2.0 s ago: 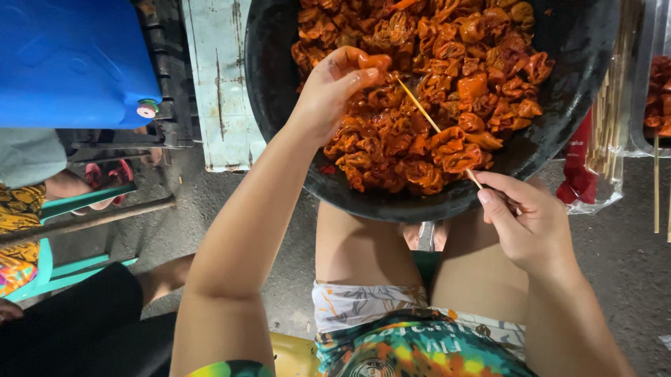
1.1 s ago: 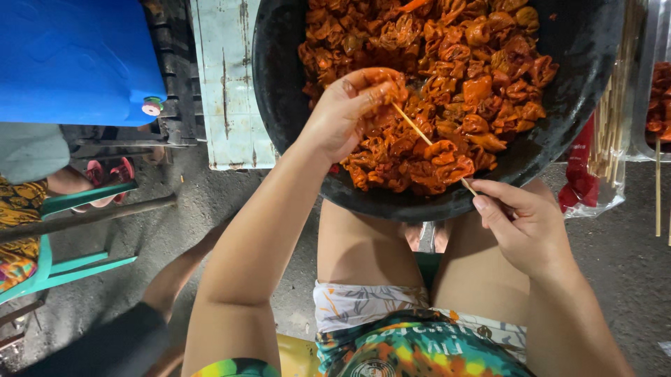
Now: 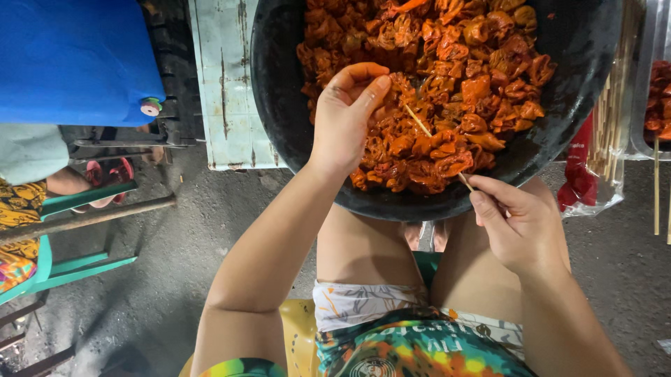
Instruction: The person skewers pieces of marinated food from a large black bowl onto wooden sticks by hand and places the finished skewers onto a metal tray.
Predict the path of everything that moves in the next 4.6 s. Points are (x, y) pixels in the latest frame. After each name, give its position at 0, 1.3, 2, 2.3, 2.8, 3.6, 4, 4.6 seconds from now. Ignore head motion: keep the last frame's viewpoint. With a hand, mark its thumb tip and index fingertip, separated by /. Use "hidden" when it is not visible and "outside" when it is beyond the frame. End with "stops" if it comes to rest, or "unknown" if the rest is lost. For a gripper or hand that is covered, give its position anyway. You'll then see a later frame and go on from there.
wooden skewer: (442, 152) (461, 137) (441, 151) (444, 149) (446, 142) (438, 139) (434, 145) (439, 143)
orange marinated food piece: (393, 94) (453, 120) (430, 137) (432, 134) (433, 119) (420, 119) (417, 122) hidden
orange marinated food piece: hidden (388, 68) (399, 87) (409, 90) (413, 94) (405, 98) (403, 105) (398, 86)
left hand: (383, 80)/(386, 73) (387, 76)/(385, 65) (391, 92)/(406, 79) (403, 106)/(416, 85) (438, 128)/(440, 106) (451, 150)/(451, 137) (436, 138)/(438, 118) (404, 81)/(418, 85)
right hand: (474, 199)/(471, 183) (494, 194)/(489, 175) (480, 202)/(473, 184) (480, 199)/(476, 181) (477, 196)/(475, 179) (473, 199)/(471, 188) (472, 202)/(470, 189) (468, 205)/(467, 192)

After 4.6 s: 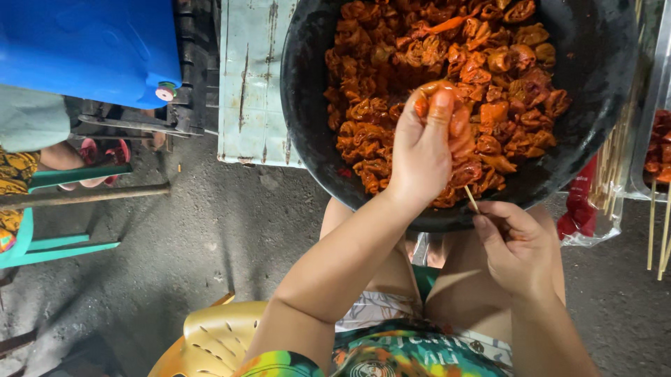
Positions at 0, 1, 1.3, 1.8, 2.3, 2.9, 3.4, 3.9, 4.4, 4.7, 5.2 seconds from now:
wooden skewer: (456, 159) (461, 158) (466, 156) (467, 157) (496, 149) (522, 173) outside outside hidden hidden hidden
orange marinated food piece: hidden hidden hidden hidden (492, 105) (518, 126) hidden hidden hidden hidden hidden
orange marinated food piece: (435, 101) (442, 100) (448, 102) (449, 104) (492, 78) (514, 102) outside hidden hidden hidden hidden
left hand: (442, 97)/(454, 101) (443, 100)/(451, 90) (458, 123)/(459, 97) (455, 130)/(454, 96) (388, 167)/(381, 132) (389, 173)/(381, 154) (384, 176)/(379, 160) (385, 176)/(377, 160) (391, 177)/(384, 157) (392, 177)/(385, 157) (406, 128)/(405, 124)
right hand: (479, 221)/(479, 209) (483, 218)/(485, 204) (487, 217)/(491, 204) (489, 217)/(492, 204) (509, 208)/(496, 204) (525, 233)/(527, 225) outside outside (632, 43)/(645, 49) (664, 23)/(666, 23) outside

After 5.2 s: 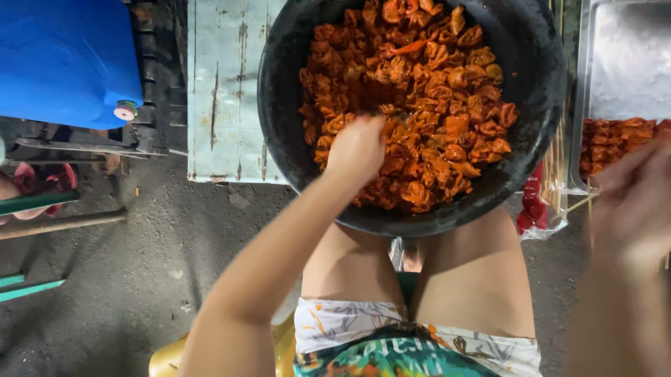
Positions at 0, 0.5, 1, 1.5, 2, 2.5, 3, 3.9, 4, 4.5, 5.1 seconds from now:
wooden skewer: (592, 196) (576, 189) (420, 123) (430, 135) (441, 133) (420, 149) (414, 158) (416, 149) (416, 150) (415, 141) (429, 120)
orange marinated food piece: hidden hidden hidden hidden hidden (356, 106) (358, 117) (376, 112) (377, 113) (416, 141) (441, 131)
left hand: (379, 136)/(377, 133) (391, 112)/(391, 100) (358, 113)/(370, 104) (351, 129)/(358, 121) (384, 112)/(385, 105) (341, 102)/(351, 93) (354, 114)/(361, 102) (364, 105)/(374, 98) (365, 102)/(379, 97) (410, 135)/(421, 131) (417, 127)/(424, 110)
right hand: (665, 151)/(662, 144) (522, 227)/(521, 217) (458, 176)/(446, 158) (466, 178)/(462, 161) (478, 178)/(474, 160) (462, 185)/(458, 167) (455, 190)/(448, 173) (447, 186)/(443, 168) (447, 186)/(442, 170) (444, 185)/(440, 174) (454, 172)/(448, 165)

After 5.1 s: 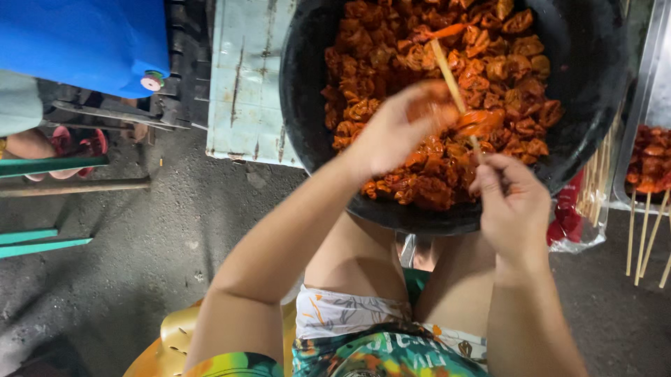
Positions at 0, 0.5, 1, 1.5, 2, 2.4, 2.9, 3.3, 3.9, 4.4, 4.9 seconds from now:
wooden skewer: (462, 110) (494, 116) (467, 132) (450, 149) (450, 149) (446, 137) (443, 136) (439, 141) (514, 101) (516, 95) (518, 88)
orange marinated food piece: (474, 123) (502, 132) (474, 144) (457, 156) (456, 154) (454, 148) (447, 140) (442, 143) (520, 95) (517, 108) (521, 102)
orange marinated food piece: hidden hidden (397, 96) (395, 96) (407, 99) (433, 127) (435, 129) (433, 127) (530, 67) (520, 83) (522, 79)
left hand: (449, 116)/(458, 97) (413, 112)/(416, 110) (399, 97)/(402, 87) (388, 96)/(388, 88) (397, 100)/(398, 92) (436, 134)/(439, 122) (440, 128)/(435, 121) (430, 146)/(428, 124) (405, 155)/(403, 140) (391, 149)/(393, 134) (408, 105)/(412, 101)
right hand: (483, 168)/(478, 160) (511, 179)/(507, 169) (500, 184)/(498, 174) (489, 190)/(486, 179) (484, 188)/(483, 175) (478, 183)/(478, 171) (473, 179)/(468, 171) (460, 188)/(453, 181) (496, 153)/(490, 153) (499, 162)/(492, 160) (507, 151)/(500, 147)

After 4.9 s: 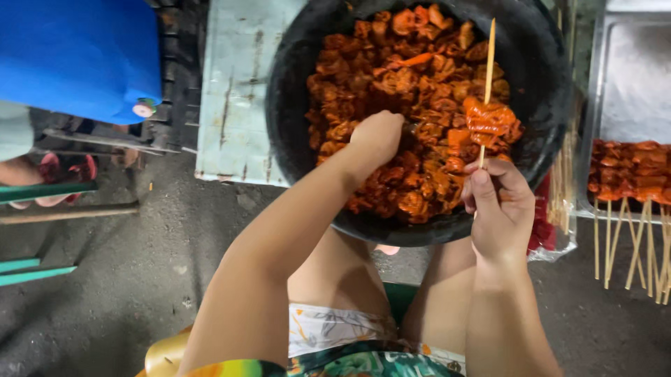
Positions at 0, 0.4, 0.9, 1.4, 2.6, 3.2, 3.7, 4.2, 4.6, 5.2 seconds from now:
wooden skewer: (485, 120) (496, 126) (436, 146) (426, 143) (417, 172) (406, 171) (467, 141) (472, 153) (448, 166) (443, 173)
orange marinated food piece: (489, 132) (497, 139) (445, 152) (431, 151) (420, 175) (409, 171) hidden hidden hidden hidden
orange marinated food piece: (489, 113) (498, 120) (435, 141) (423, 139) (411, 167) (402, 164) hidden hidden hidden hidden
orange marinated food piece: hidden (400, 135) (363, 139) (373, 144) (369, 131) (392, 155) (463, 130) (465, 141) (438, 154) (431, 159)
left hand: (392, 134)/(396, 130) (397, 141)/(400, 125) (362, 140)/(370, 130) (375, 140)/(377, 138) (359, 133)/(362, 127) (384, 153)/(389, 144) (391, 143)/(394, 131) (394, 130)/(403, 123) (388, 126)/(398, 114) (383, 115)/(386, 111)
right hand: (479, 174)/(474, 171) (492, 176)/(489, 172) (458, 187)/(456, 179) (450, 186)/(449, 177) (451, 201)/(447, 185) (436, 199)/(433, 184) (487, 191)/(490, 178) (493, 199)/(497, 186) (478, 205)/(477, 190) (473, 208)/(474, 192)

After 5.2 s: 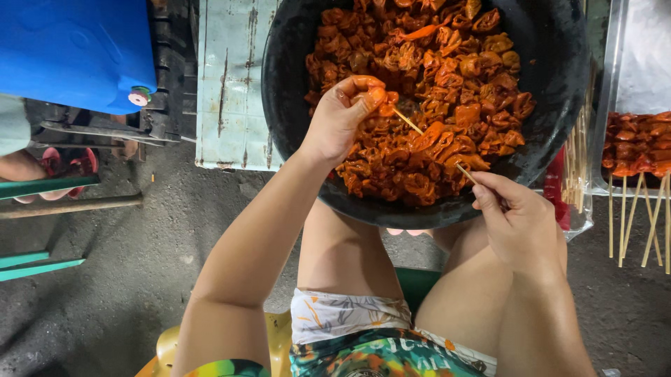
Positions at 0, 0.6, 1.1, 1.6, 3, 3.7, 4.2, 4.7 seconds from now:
wooden skewer: (442, 151) (436, 154) (441, 150) (442, 147) (469, 136) (446, 149) stops
orange marinated food piece: (385, 103) (391, 110) (397, 106) (402, 104) (455, 115) (430, 136) (427, 138) hidden
orange marinated food piece: hidden hidden hidden hidden (398, 96) (393, 100) (393, 106) (407, 111)
left hand: (376, 91)/(378, 86) (396, 100)/(397, 96) (387, 99)/(392, 81) (395, 109)/(396, 95) (392, 96)/(395, 90) (387, 94)/(392, 79) (392, 100)/(393, 85) (406, 115)/(408, 95)
right hand: (476, 188)/(477, 171) (468, 192)/(467, 176) (470, 188)/(472, 172) (468, 186)/(472, 171) (497, 187)/(496, 174) (485, 193)/(484, 178) (484, 193)/(483, 178) (477, 189)/(479, 173)

